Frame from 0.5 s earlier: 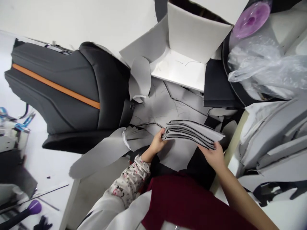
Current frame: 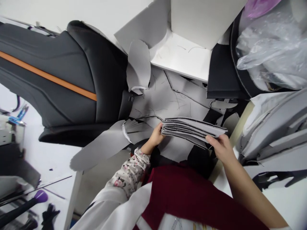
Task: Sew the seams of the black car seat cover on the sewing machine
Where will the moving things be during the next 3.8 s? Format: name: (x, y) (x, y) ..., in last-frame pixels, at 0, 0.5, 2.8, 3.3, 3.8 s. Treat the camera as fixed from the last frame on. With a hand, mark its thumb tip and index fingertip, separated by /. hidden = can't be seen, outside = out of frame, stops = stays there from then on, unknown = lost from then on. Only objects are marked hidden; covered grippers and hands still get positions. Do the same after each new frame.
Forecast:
stack of grey fabric pieces: (193, 131) (183, 148) hidden outside outside
right hand: (205, 136)/(203, 133) (191, 160)/(187, 144) unknown

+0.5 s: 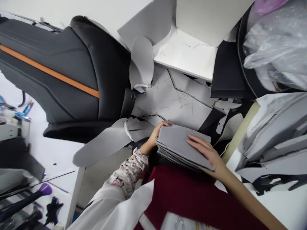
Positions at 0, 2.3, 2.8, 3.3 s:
stack of grey fabric pieces: (184, 147) hidden outside outside

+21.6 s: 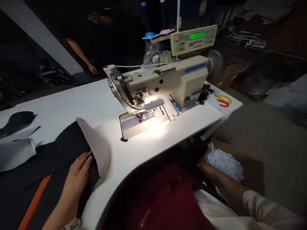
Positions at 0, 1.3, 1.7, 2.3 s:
black car seat cover with orange stripe: (46, 182) outside outside (65, 193)
left hand: (90, 159)/(94, 154) (104, 167)/(109, 159) (87, 165)/(93, 150) (128, 132)/(128, 122)

